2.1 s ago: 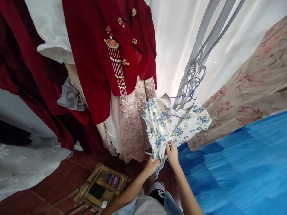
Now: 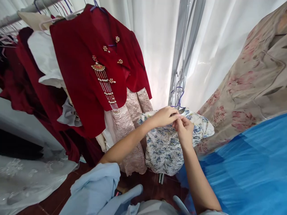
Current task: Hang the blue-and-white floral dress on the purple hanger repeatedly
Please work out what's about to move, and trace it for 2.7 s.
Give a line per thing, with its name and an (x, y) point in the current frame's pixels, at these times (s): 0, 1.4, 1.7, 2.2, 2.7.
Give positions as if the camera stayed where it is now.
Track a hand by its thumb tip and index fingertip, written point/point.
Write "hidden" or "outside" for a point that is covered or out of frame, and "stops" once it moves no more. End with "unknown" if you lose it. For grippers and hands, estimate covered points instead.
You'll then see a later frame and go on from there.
blue-and-white floral dress: (168, 142) (148, 168) (160, 177) (173, 166) (177, 163)
left hand: (179, 115)/(177, 119) (167, 148)/(167, 148) (167, 173)/(170, 169) (157, 143)/(152, 146) (144, 128)/(142, 127)
right hand: (176, 117)/(175, 123) (151, 153)/(151, 148) (169, 158)/(171, 164) (207, 158)/(207, 164) (220, 168)/(217, 168)

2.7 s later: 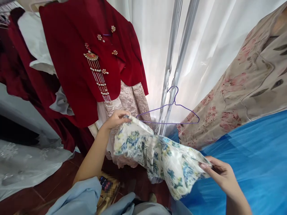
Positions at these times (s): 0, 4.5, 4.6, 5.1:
blue-and-white floral dress: (159, 156) (160, 141) (162, 139) (164, 134)
left hand: (132, 120)/(131, 120) (134, 155)/(137, 154) (141, 160)/(141, 156) (152, 165)/(154, 163)
right hand: (200, 164)/(199, 164) (156, 157)/(159, 165) (155, 159)/(157, 167) (151, 152)/(153, 159)

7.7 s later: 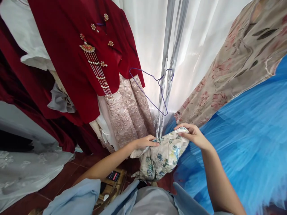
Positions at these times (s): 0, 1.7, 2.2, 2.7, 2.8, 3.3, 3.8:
blue-and-white floral dress: (161, 155) (145, 111) (157, 124) (172, 136) (173, 139) (162, 127) (149, 112)
purple wire hanger: (153, 88) (153, 88) (153, 88) (154, 91) (154, 93) (156, 95) (159, 90)
left hand: (159, 145)/(158, 146) (130, 88)/(134, 87) (133, 80)/(133, 82) (165, 133)/(163, 128) (171, 141)/(167, 131) (132, 117)/(132, 117) (142, 79)/(144, 78)
right hand: (176, 134)/(173, 132) (165, 103)/(171, 97) (174, 104)/(173, 102) (177, 105)/(176, 102) (177, 105)/(176, 102) (180, 104)/(180, 101) (179, 103)/(179, 102)

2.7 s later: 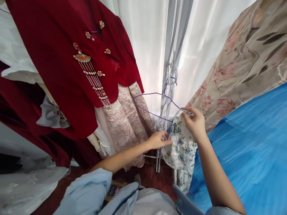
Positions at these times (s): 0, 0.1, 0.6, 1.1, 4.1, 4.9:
blue-and-white floral dress: (182, 149) (183, 151) (169, 138) (153, 122) (172, 126) (168, 126)
purple wire hanger: (160, 103) (161, 105) (162, 107) (164, 99) (171, 102) (171, 102)
left hand: (172, 144)/(168, 138) (179, 152)/(173, 140) (134, 128)/(134, 128) (143, 87)/(144, 86) (164, 134)/(162, 133) (167, 132)/(163, 136)
right hand: (184, 114)/(181, 111) (184, 114)/(182, 111) (187, 112)/(185, 109) (185, 112)/(185, 110) (184, 156)/(178, 152) (162, 145)/(162, 149)

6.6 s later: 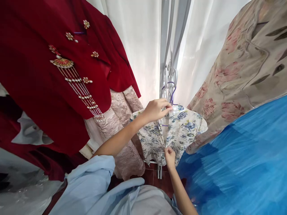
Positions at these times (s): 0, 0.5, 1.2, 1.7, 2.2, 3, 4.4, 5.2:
blue-and-white floral dress: (168, 134) (151, 140) (185, 203) (203, 204) (198, 186) (165, 143) (191, 158) (170, 150)
purple wire hanger: (171, 109) (171, 109) (171, 109) (171, 109) (171, 109) (171, 109) (170, 118) (166, 111)
right hand: (164, 146)/(167, 153) (157, 148)/(155, 146) (194, 189)/(199, 194) (246, 208)/(247, 214) (256, 187)/(246, 183) (211, 133)/(213, 132) unknown

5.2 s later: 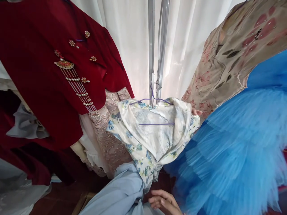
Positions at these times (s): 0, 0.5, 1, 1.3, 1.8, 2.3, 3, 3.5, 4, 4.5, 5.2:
blue-and-white floral dress: (157, 143) (152, 143) (156, 139) (156, 138) (156, 133) (151, 137) (152, 136) (157, 129) (146, 145) (168, 187) (157, 163)
right hand: (161, 200)/(152, 195) (156, 162)/(157, 159) (150, 157)/(152, 158) (149, 157)/(153, 163) (147, 159)/(148, 167) (149, 110)/(150, 115) (154, 115)/(154, 120) (153, 146)/(155, 151) (149, 160)/(148, 157) (169, 165)/(171, 171) (179, 138)/(178, 135)

